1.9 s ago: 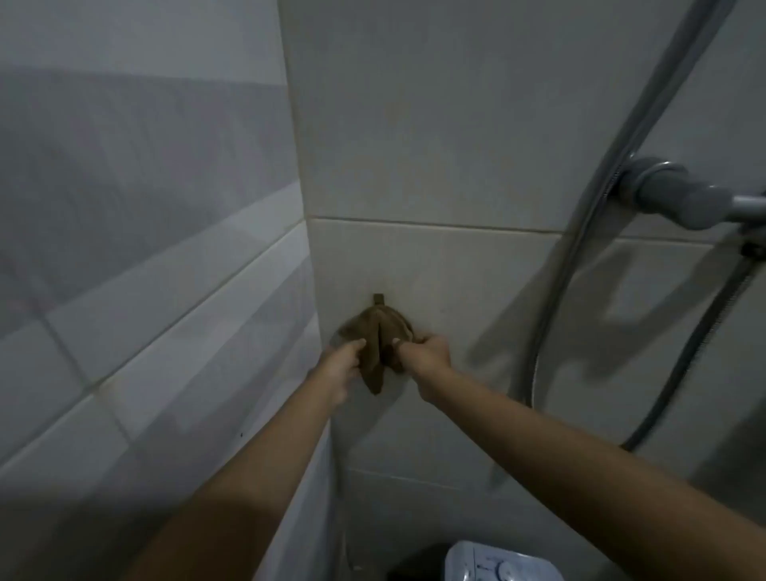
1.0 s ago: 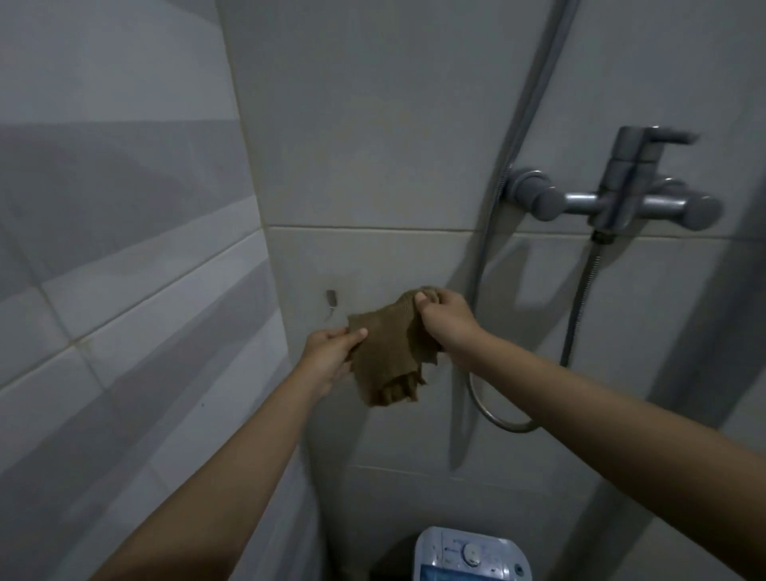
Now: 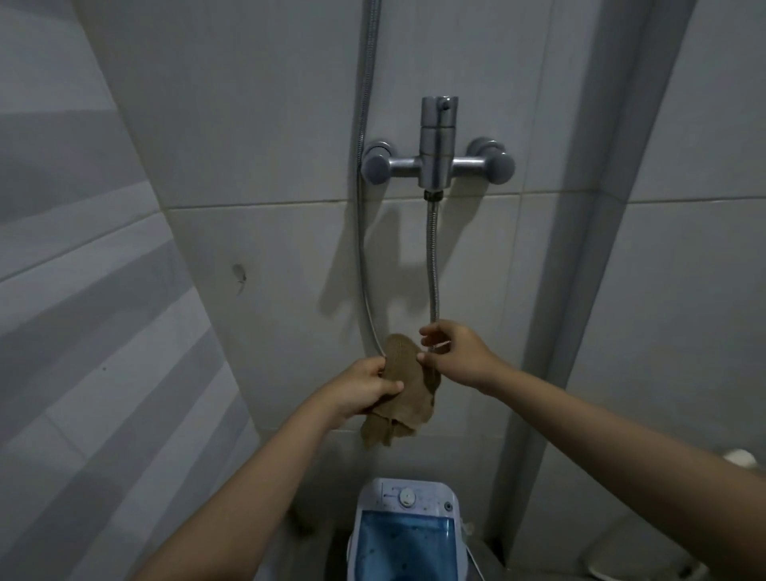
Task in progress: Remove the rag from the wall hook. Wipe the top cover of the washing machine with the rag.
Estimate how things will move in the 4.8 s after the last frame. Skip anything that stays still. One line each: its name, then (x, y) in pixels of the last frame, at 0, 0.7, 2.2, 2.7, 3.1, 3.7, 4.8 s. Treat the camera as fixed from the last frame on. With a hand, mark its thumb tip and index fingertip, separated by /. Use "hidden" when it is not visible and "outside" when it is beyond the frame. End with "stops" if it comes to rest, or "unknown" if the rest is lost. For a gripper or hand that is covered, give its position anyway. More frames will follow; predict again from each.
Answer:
brown rag: (403, 391) (385, 397) (407, 482) (391, 501) (367, 483) (357, 518) outside
left hand: (401, 383)/(408, 372) (378, 386)/(383, 394) (397, 485)/(393, 482) outside/(347, 527) outside/(355, 534) stops
right hand: (415, 355)/(419, 332) (400, 376)/(394, 362) (402, 491)/(404, 487) (392, 504)/(398, 501) (376, 488)/(374, 475) (366, 528)/(356, 504) outside

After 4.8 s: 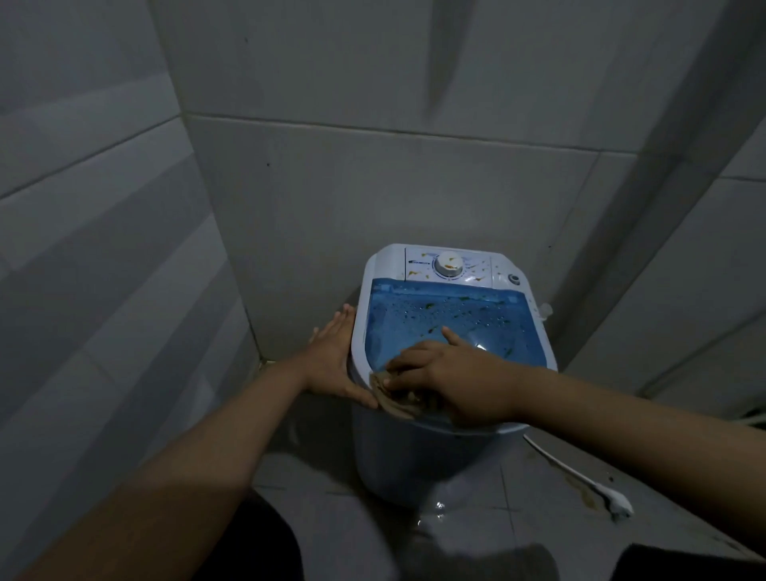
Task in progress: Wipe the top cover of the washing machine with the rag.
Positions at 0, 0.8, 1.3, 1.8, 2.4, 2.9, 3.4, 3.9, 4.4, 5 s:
brown rag: (401, 399) (509, 352) (508, 265) (528, 301) (540, 368) (511, 392) (481, 398) (489, 372) (395, 240) (391, 287)
left hand: (382, 402)/(362, 304) (401, 408)/(368, 295) (406, 411)/(371, 295) (410, 415)/(373, 297) (411, 413)/(374, 297) (411, 413)/(373, 299) (410, 414)/(373, 299) (413, 412)/(370, 294) (420, 407)/(379, 292) (416, 405)/(380, 294)
right hand: (431, 403)/(379, 378) (537, 357)/(485, 343) (514, 276)/(509, 248) (542, 316)/(526, 290) (564, 402)/(554, 360) (516, 423)/(516, 406) (465, 416)/(473, 392) (503, 381)/(468, 357) (417, 247)/(403, 225) (412, 283)/(395, 279)

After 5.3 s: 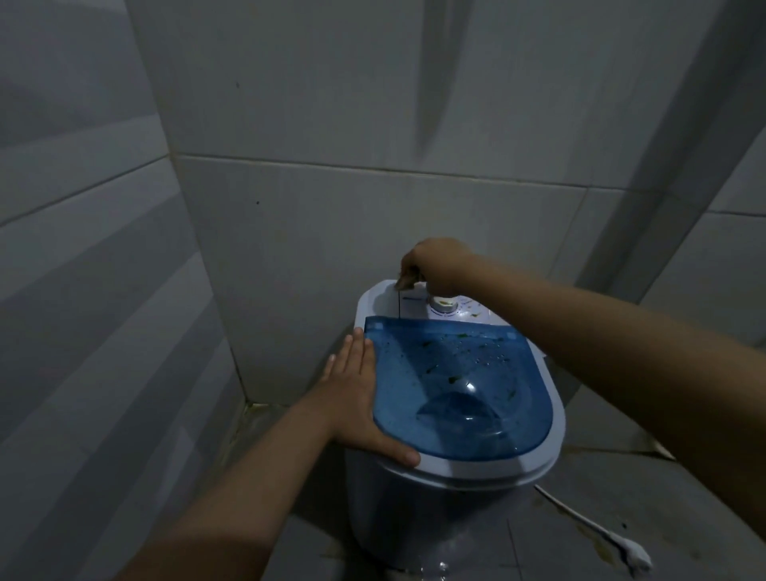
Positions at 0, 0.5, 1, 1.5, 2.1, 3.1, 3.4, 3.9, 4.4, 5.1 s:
brown rag: (409, 279) (417, 299) (424, 324) (449, 274) (466, 320) (481, 329) (497, 301) (485, 299) (500, 338) (506, 422)
right hand: (423, 279)/(411, 276) (426, 295)/(423, 286) (444, 314)/(410, 309) (463, 283)/(443, 263) (489, 322)/(457, 305) (505, 336)/(474, 321) (521, 296)/(488, 288) (502, 308)/(488, 289) (521, 351)/(500, 329) (540, 443)/(505, 400)

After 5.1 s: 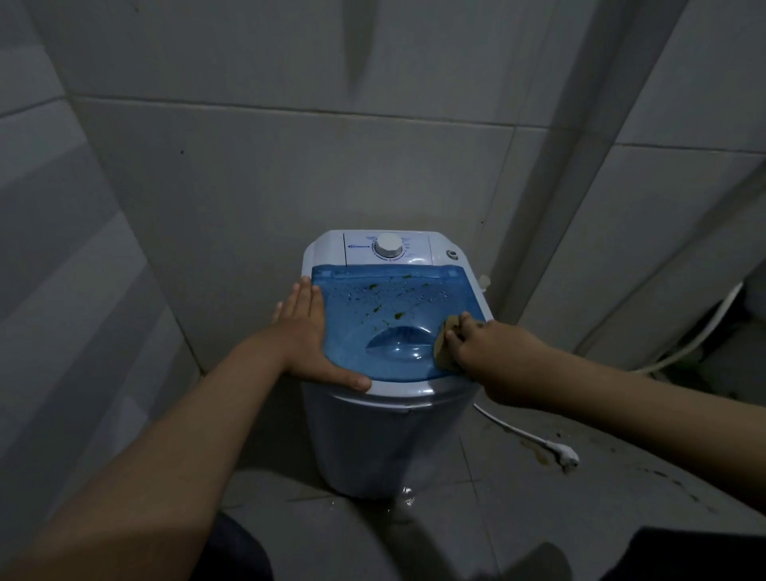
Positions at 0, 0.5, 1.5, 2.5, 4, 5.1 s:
brown rag: (446, 344) (411, 270) (416, 329) (354, 283) (330, 294) (460, 356)
right hand: (476, 357)/(445, 326) (439, 276)/(403, 266) (437, 335)/(414, 314) (376, 283)/(357, 270) (355, 304)/(328, 276) (490, 342)/(428, 339)

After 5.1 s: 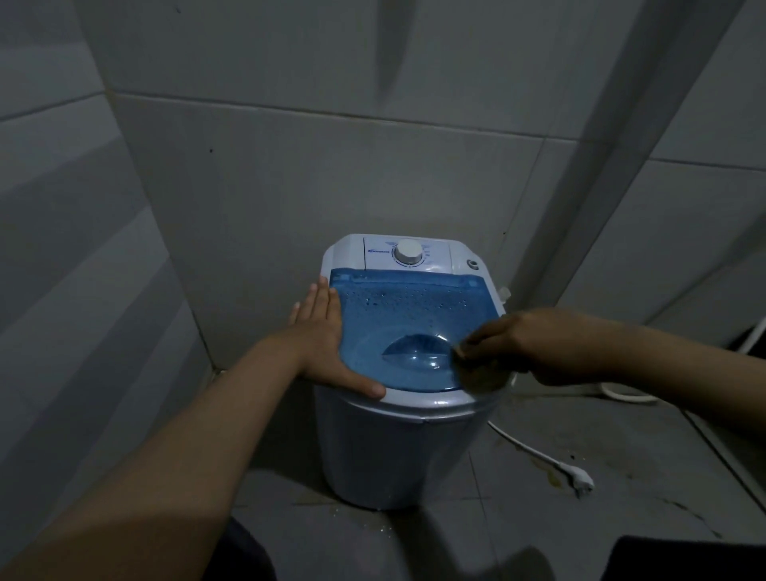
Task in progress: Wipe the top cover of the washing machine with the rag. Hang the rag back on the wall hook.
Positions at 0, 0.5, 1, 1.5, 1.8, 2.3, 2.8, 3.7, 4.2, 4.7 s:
brown rag: (481, 369) (411, 340) (420, 336) (448, 331) (439, 291) (439, 278) (428, 211) hidden hidden outside
left hand: (384, 392)/(336, 285) (384, 394)/(339, 288) (384, 391)/(340, 285) (387, 391)/(339, 284) (400, 378)/(349, 276) (419, 279)/(409, 271) (416, 195)/(407, 182) unknown
right hand: (513, 357)/(449, 350) (449, 345)/(397, 340) (458, 333)/(416, 355) (478, 324)/(444, 342) (467, 297)/(422, 288) (456, 261)/(454, 255) (447, 204)/(438, 197) unknown

